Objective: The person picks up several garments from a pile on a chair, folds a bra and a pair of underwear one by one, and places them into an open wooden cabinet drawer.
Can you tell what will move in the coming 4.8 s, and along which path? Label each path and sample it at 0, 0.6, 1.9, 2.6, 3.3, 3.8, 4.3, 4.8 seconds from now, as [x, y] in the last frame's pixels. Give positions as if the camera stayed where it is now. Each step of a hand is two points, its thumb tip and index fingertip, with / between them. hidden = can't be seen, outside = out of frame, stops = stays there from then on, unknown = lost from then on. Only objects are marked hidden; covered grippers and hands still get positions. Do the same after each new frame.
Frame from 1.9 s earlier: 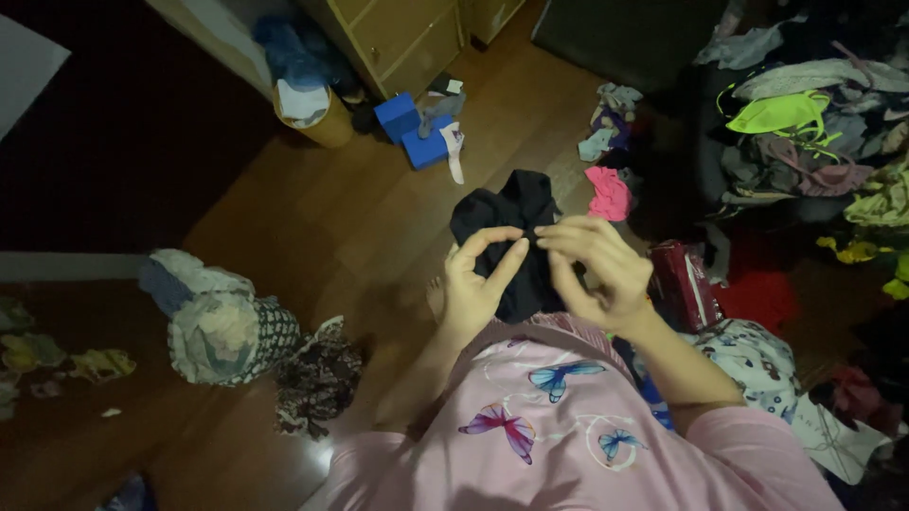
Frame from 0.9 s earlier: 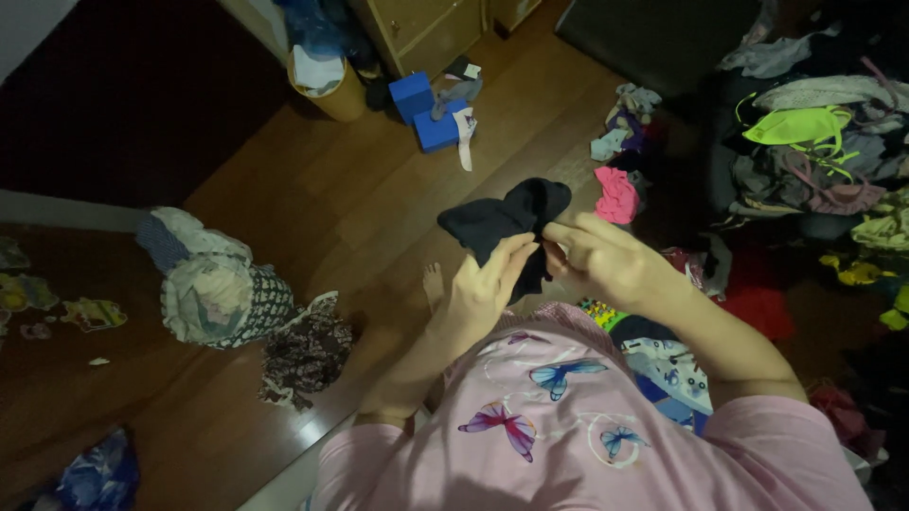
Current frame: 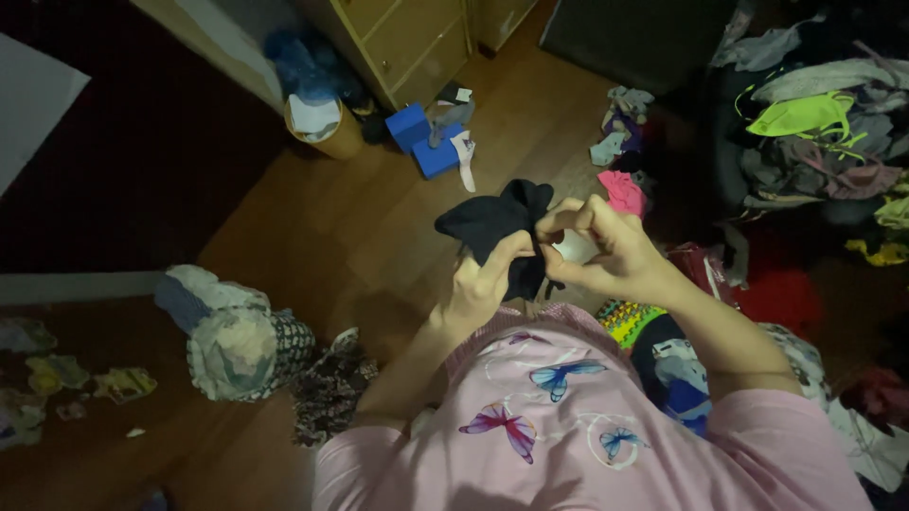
black bra with straps: [500, 227] [497, 211] [523, 255] [524, 253] [498, 223] [494, 218] [505, 221] [520, 251]
left hand: [508, 247]/[523, 235] [501, 230]/[511, 220] [516, 269]/[523, 260] [539, 271]/[554, 257] [490, 240]/[502, 234] [515, 245]/[526, 229] [525, 239]/[528, 230] [548, 273]/[554, 267]
right hand: [545, 260]/[588, 236] [529, 243]/[575, 237] [560, 277]/[610, 261] [578, 300]/[567, 270] [539, 252]/[532, 235] [544, 260]/[538, 241] [544, 252]/[545, 238] [575, 280]/[563, 268]

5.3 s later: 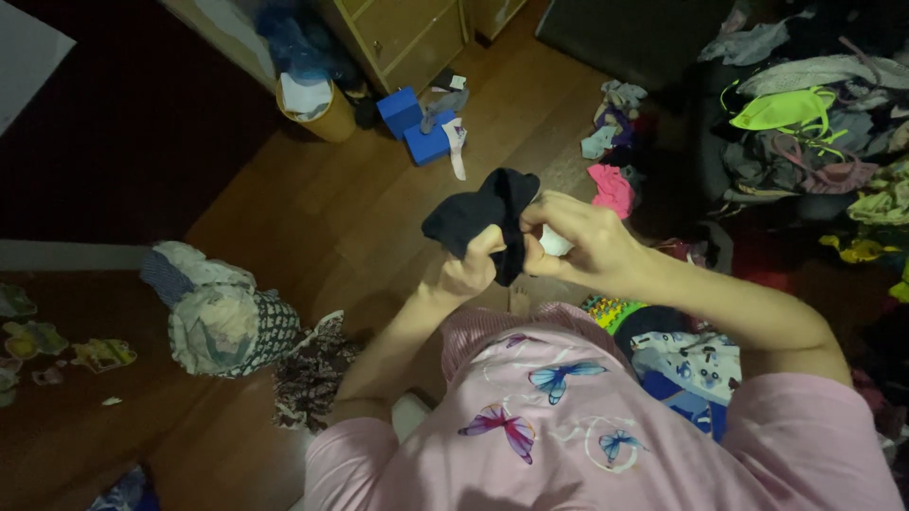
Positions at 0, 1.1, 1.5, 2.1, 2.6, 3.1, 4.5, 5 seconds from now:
black bra with straps: [483, 217] [441, 196] [448, 205] [404, 270] [364, 319] [339, 346] [403, 254] [455, 212]
left hand: [496, 230]/[494, 228] [464, 221]/[458, 207] [462, 226]/[463, 216] [402, 268]/[400, 263] [365, 308]/[360, 304] [287, 380]/[277, 361] [400, 270]/[351, 206] [446, 214]/[406, 174]
right hand: [526, 247]/[526, 227] [483, 226]/[486, 199] [499, 231]/[496, 220] [582, 140]/[574, 128] [382, 298]/[357, 290] [436, 145]/[432, 142] [441, 285]/[424, 257] [503, 259]/[493, 267]

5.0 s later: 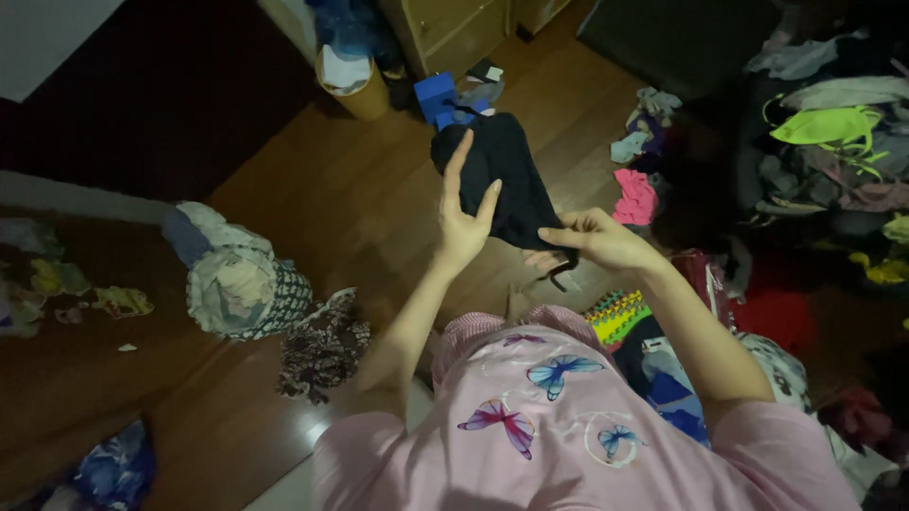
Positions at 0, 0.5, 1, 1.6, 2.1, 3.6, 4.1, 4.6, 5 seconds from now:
black bra with straps: [506, 182] [575, 156] [571, 98] [544, 74] [505, 27] outside outside outside outside
left hand: [497, 182]/[466, 137] [569, 224]/[548, 156] [543, 152]/[544, 138] [528, 136]/[535, 133] [508, 91]/[518, 94] outside outside outside outside
right hand: [545, 233]/[533, 242] [592, 178]/[580, 188] [609, 126]/[608, 171] [552, 99]/[547, 100] [556, 109]/[527, 73] outside outside outside outside

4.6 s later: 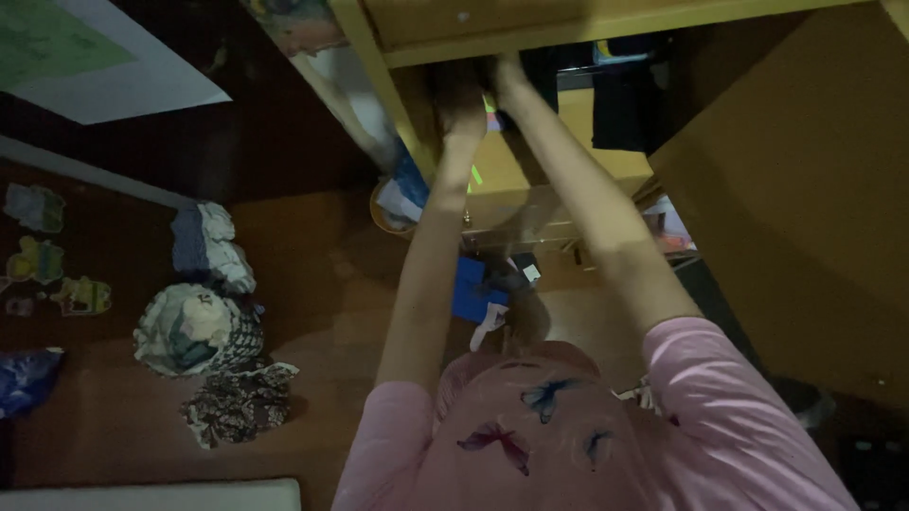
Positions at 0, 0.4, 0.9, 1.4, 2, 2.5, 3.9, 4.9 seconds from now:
black bra with straps: [462, 78] [463, 82] [476, 100] [590, 174] hidden hidden hidden hidden
left hand: [472, 74]/[467, 35] [481, 87]/[467, 50] [484, 112]/[475, 79] [594, 452]/[638, 456] outside outside outside outside
right hand: [476, 63]/[490, 51] [472, 32]/[484, 19] [499, 121]/[510, 107] [610, 463]/[625, 459] outside outside outside outside

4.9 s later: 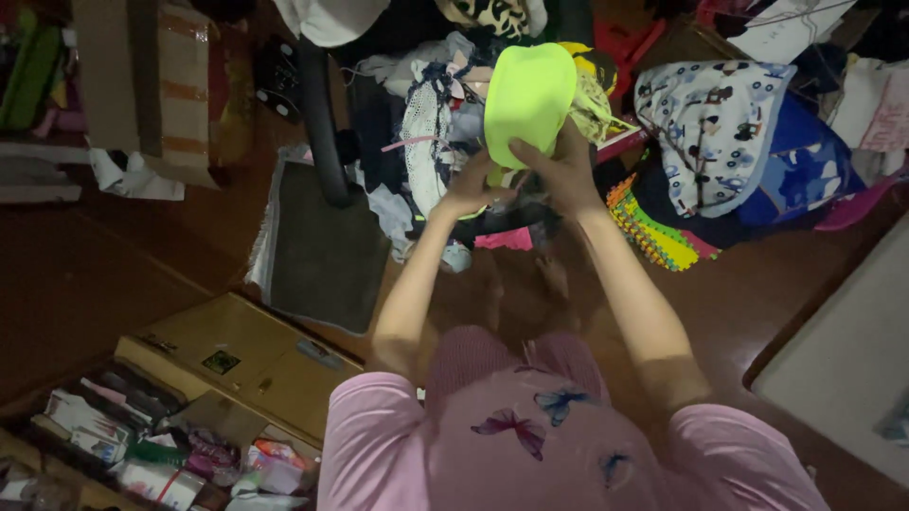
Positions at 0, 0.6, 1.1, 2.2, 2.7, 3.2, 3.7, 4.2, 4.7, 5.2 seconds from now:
neon green bikini bra: [528, 102] [601, 121] [623, 192] [612, 310] [538, 413] [565, 437] [592, 470] [582, 407] [575, 392] [593, 421]
left hand: [512, 193]/[512, 155] [487, 231]/[459, 199] [533, 270]/[556, 262] [512, 341]/[526, 314] outside/[379, 463] [539, 451]/[537, 430] [551, 429]/[557, 403] [557, 422]/[554, 396] [525, 389]/[523, 366] [571, 401]/[554, 385]
right hand: [515, 147]/[525, 113] [610, 140]/[586, 138] [628, 203]/[613, 168] [629, 320]/[603, 278] [585, 399]/[572, 372] [573, 456]/[557, 423] [622, 481]/[635, 485] [603, 416]/[591, 369] [680, 412]/[672, 412] [739, 448]/[721, 421]

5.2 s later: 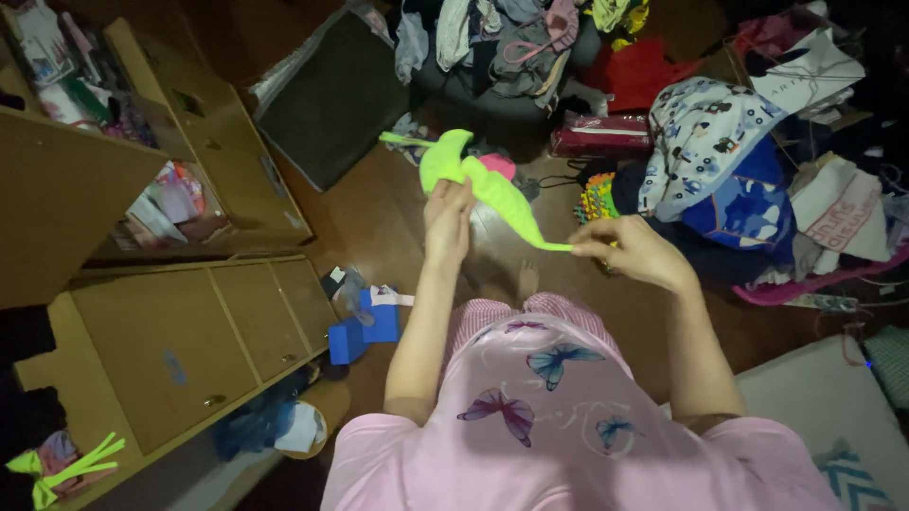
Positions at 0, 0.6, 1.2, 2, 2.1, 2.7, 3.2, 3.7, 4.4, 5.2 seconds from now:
neon green bikini bra: [476, 182] [478, 179] [493, 224] [471, 198] [475, 188] [440, 169] [456, 176] [410, 196] [356, 235] [280, 258]
left hand: [466, 185]/[461, 170] [488, 213]/[481, 191] [474, 213]/[492, 179] [464, 203]/[465, 178] [458, 186]/[458, 171] [414, 178]/[416, 168] [432, 191]/[423, 180] [392, 209]/[387, 190] [332, 234]/[311, 257] [254, 294]/[271, 264]
right hand: [579, 246]/[577, 230] [503, 230]/[496, 195] [502, 213]/[485, 197] [465, 184]/[473, 145] [469, 189]/[462, 169] [471, 219]/[464, 179] [464, 209]/[457, 176] [433, 224]/[430, 201] [390, 210]/[359, 215] [270, 251]/[257, 253]

